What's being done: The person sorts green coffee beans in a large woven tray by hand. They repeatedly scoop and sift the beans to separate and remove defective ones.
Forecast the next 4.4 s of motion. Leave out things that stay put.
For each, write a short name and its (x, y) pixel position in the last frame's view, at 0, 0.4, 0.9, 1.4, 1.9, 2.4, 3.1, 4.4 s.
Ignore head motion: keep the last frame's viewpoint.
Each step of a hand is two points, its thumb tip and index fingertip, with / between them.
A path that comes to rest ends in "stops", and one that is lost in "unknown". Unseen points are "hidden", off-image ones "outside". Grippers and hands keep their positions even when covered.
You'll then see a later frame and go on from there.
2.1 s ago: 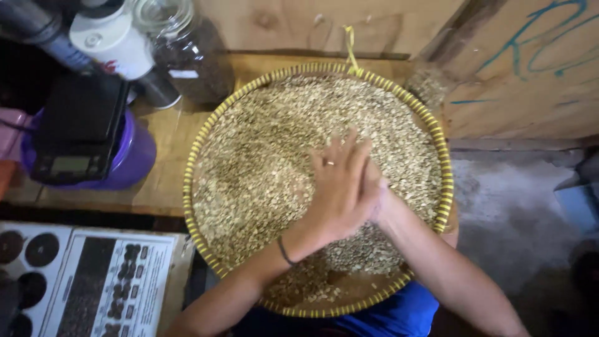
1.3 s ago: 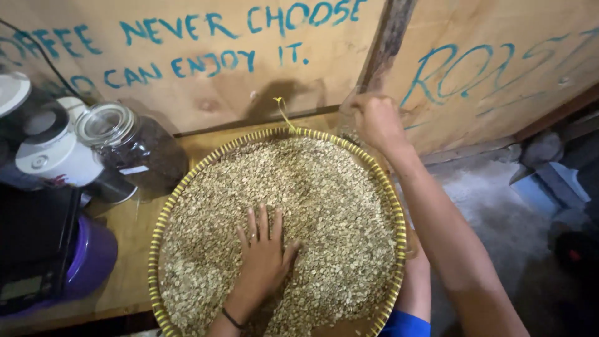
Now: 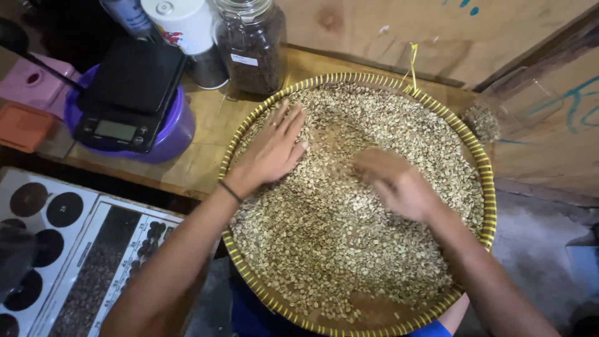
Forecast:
green coffee beans: (356, 198) (354, 191) (355, 185) (358, 195) (359, 201) (358, 196) (360, 196) (362, 199)
left hand: (309, 142)/(304, 114) (325, 124)/(327, 90) (333, 133)/(332, 95) (346, 221)/(342, 171) (341, 208)/(342, 197) (327, 131)/(332, 125) (355, 127)/(357, 128) (355, 143)/(362, 138)
right hand: (367, 175)/(348, 163) (367, 115)/(367, 92) (326, 131)/(325, 97) (345, 213)/(340, 169) (379, 201)/(364, 194) (345, 139)/(345, 136) (377, 127)/(371, 123) (398, 136)/(403, 132)

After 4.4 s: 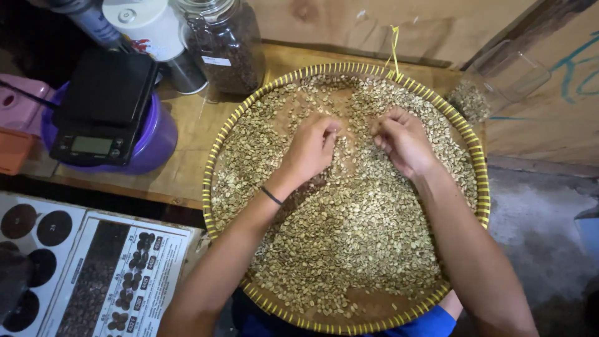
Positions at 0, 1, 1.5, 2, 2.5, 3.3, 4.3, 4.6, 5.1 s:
left hand: (334, 137)/(340, 131) (307, 119)/(315, 102) (342, 126)/(341, 93) (352, 202)/(365, 164) (307, 143)/(311, 144) (307, 108)/(313, 96) (325, 145)/(326, 139) (329, 143)/(327, 141) (321, 135)/(317, 132)
right hand: (378, 127)/(382, 121) (354, 146)/(345, 141) (371, 132)/(362, 123) (356, 137)/(350, 134) (331, 104)/(330, 98) (336, 106)/(330, 99) (369, 116)/(363, 117) (350, 130)/(343, 125) (329, 125)/(327, 121)

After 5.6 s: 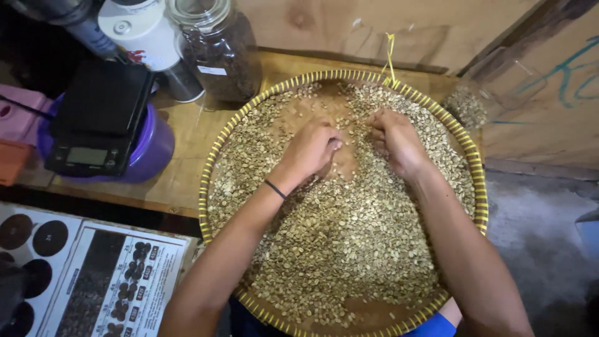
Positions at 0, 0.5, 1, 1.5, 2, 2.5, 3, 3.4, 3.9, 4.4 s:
left hand: (339, 142)/(341, 143) (341, 146)/(339, 149) (308, 135)/(315, 136) (303, 162)/(310, 157) (316, 169)/(315, 171) (314, 160)/(320, 163) (318, 173)/(319, 170) (346, 153)/(341, 154) (333, 128)/(357, 136) (329, 124)/(362, 127)
right hand: (376, 122)/(369, 123) (371, 138)/(364, 134) (351, 123)/(350, 117) (367, 140)/(355, 143) (344, 182)/(341, 178) (362, 161)/(355, 156) (348, 180)/(351, 180) (385, 139)/(376, 141) (364, 125)/(347, 128) (387, 131)/(370, 130)

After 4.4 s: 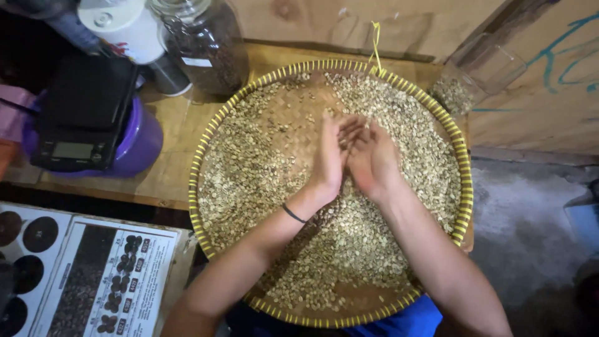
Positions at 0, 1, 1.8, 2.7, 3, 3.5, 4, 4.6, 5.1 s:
left hand: (313, 117)/(346, 120) (346, 168)/(337, 135) (290, 167)/(265, 132) (279, 131)/(282, 125) (280, 117)/(284, 109) (296, 117)/(298, 113) (296, 117)/(291, 119) (294, 108)/(294, 101) (297, 103)/(294, 104)
right hand: (370, 122)/(354, 122) (481, 62)/(474, 49) (289, 169)/(302, 124) (318, 137)/(315, 129) (304, 107)/(301, 100) (323, 99)/(320, 100) (313, 103)/(306, 95) (308, 103)/(307, 98) (340, 92)/(335, 85)

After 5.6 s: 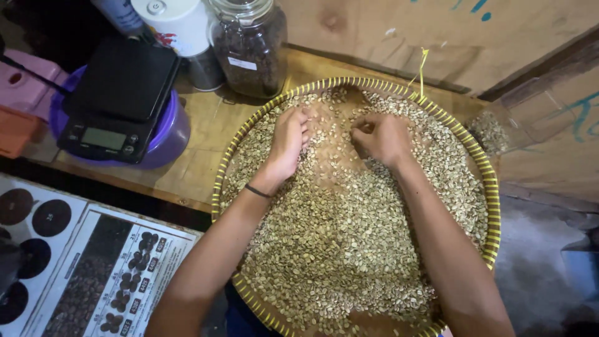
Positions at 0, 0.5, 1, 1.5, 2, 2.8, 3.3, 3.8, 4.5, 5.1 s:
green coffee beans: (354, 212) (353, 213) (354, 214) (356, 217) (357, 219) (363, 215) (370, 215) (373, 219) (384, 206) (362, 214)
left hand: (303, 116)/(313, 117) (316, 125)/(319, 128) (332, 144)/(334, 143) (313, 154)/(318, 152) (340, 142)/(361, 158) (335, 145)/(341, 160) (331, 137)/(340, 149) (447, 179)/(434, 134) (413, 189)/(422, 163) (359, 192)/(356, 189)
right hand: (351, 135)/(351, 130) (352, 142)/(344, 138) (344, 144)/(347, 143) (346, 145)/(353, 146) (335, 183)/(336, 173) (372, 148)/(397, 122) (335, 208)/(321, 190) (387, 141)/(375, 142) (516, 110)/(532, 92) (377, 145)/(374, 129)

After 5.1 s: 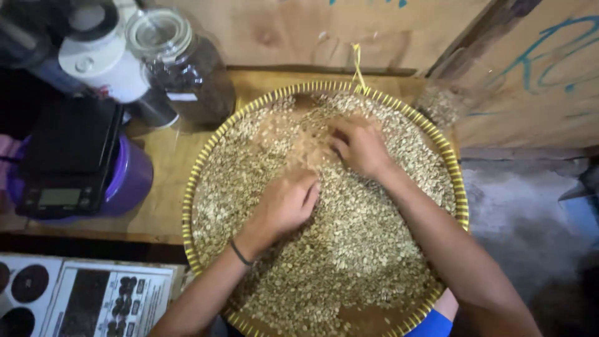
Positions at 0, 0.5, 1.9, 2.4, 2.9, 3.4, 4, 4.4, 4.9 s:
left hand: (318, 192)/(317, 190) (314, 136)/(313, 135) (301, 129)/(304, 122) (312, 128)/(313, 127) (297, 149)/(299, 154) (308, 156)/(306, 159) (318, 147)/(319, 148) (309, 141)/(318, 146) (307, 145)/(310, 144)
right hand: (329, 144)/(324, 129) (324, 132)/(326, 131) (332, 132)/(333, 128) (325, 132)/(331, 131) (315, 151)/(327, 154) (352, 164)/(339, 170) (334, 175)/(337, 176) (363, 136)/(358, 128) (352, 128)/(351, 126)

